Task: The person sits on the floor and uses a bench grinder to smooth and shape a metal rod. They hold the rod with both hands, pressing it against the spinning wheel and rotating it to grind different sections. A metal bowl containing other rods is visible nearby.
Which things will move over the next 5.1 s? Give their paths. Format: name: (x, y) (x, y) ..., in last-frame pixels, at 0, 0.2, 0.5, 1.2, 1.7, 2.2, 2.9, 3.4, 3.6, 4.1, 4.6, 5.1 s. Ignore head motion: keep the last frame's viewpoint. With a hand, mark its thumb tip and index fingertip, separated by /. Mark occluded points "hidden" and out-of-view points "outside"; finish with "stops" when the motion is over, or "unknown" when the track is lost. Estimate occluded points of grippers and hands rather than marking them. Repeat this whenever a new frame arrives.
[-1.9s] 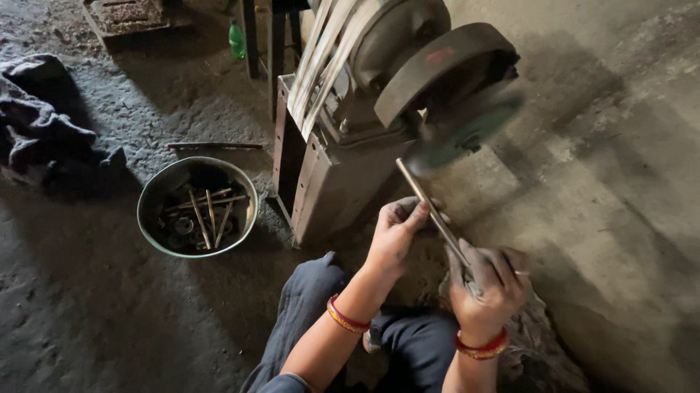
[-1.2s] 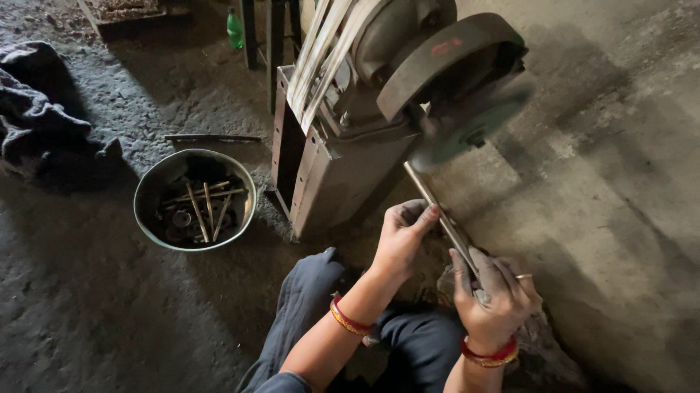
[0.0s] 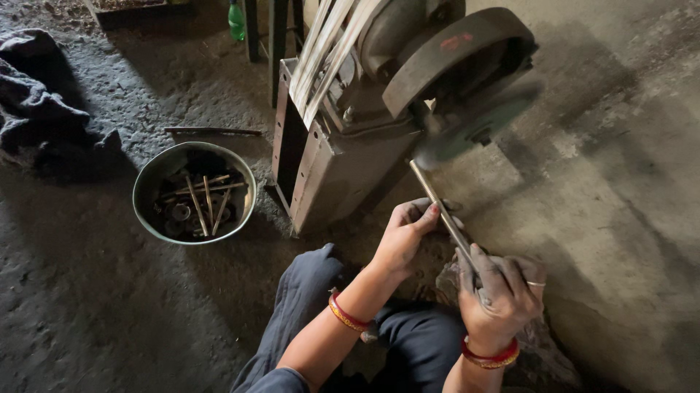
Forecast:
metal rod: (448, 221) (451, 223) (451, 223) (448, 222) (449, 221) (440, 208) (444, 210) (436, 204) (434, 202) (445, 215) (435, 204) (438, 206)
right hand: (461, 250)/(473, 247) (463, 252)/(479, 248) (462, 251)/(478, 252) (466, 256)/(475, 253) (462, 251)/(470, 251) (457, 238)/(469, 241) (458, 236)/(473, 238) (451, 231)/(464, 233) (447, 228)/(458, 229) (456, 245)/(472, 249) (443, 230)/(457, 234) (457, 239)/(465, 243)

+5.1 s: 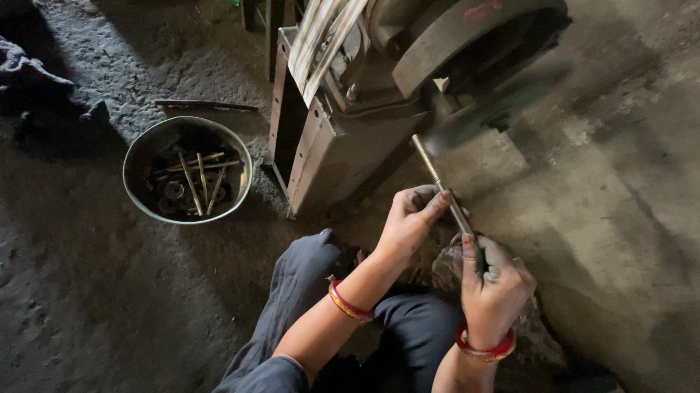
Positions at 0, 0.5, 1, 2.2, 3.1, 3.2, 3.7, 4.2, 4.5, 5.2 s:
metal rod: (448, 199) (452, 201) (457, 212) (448, 202) (442, 183) (442, 184) (445, 191) stops
left hand: (446, 194)/(457, 203) (454, 197)/(456, 207) (461, 208)/(461, 218) (448, 196)/(452, 199) (447, 184)/(456, 192) (449, 185)/(458, 192) (453, 189)/(458, 199) (454, 195)/(457, 200) (459, 195)/(459, 205) (463, 197)/(455, 207)
right hand: (467, 235)/(475, 239) (469, 234)/(474, 239) (465, 247)/(477, 253) (463, 244)/(482, 238) (464, 219)/(475, 227) (465, 220)/(475, 231) (457, 228)/(474, 231) (461, 222)/(471, 232) (465, 225)/(468, 233) (459, 234)/(464, 243)

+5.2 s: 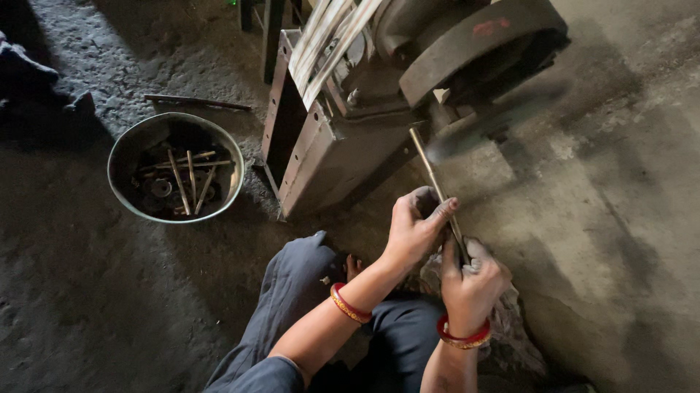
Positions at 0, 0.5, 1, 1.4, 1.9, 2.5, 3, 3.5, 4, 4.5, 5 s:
metal rod: (441, 196) (445, 208) (429, 213) (409, 219) (397, 215) (391, 213) (388, 207) (389, 207) (394, 209) (390, 208) (388, 207)
left hand: (457, 201)/(448, 211) (461, 210)/(449, 221) (438, 211)/(439, 222) (423, 218)/(427, 223) (412, 215)/(401, 210) (409, 214)/(400, 213) (409, 209)/(403, 213) (416, 210)/(407, 212) stops
right hand: (451, 237)/(456, 245) (457, 245)/(459, 254) (453, 260)/(445, 244) (403, 261)/(395, 249) (378, 252)/(373, 236) (366, 250)/(361, 232) (360, 243)/(357, 227) (355, 239)/(349, 227) (360, 240)/(356, 223) (352, 239)/(346, 230) (350, 239)/(344, 230)

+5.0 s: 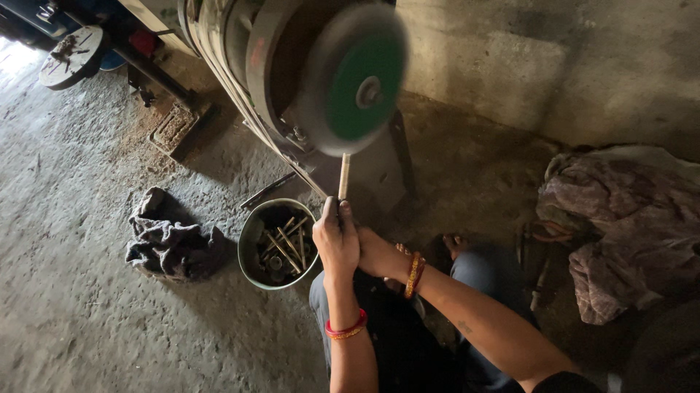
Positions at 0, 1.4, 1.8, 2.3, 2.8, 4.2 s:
left hand: (345, 201)/(344, 207) (330, 208)/(342, 212) (336, 204)/(342, 213) stops
right hand: (341, 248)/(338, 243) (347, 254)/(332, 231) (344, 233)/(333, 221) (345, 237)/(334, 229) (349, 239)/(336, 229) (350, 240)/(343, 237)

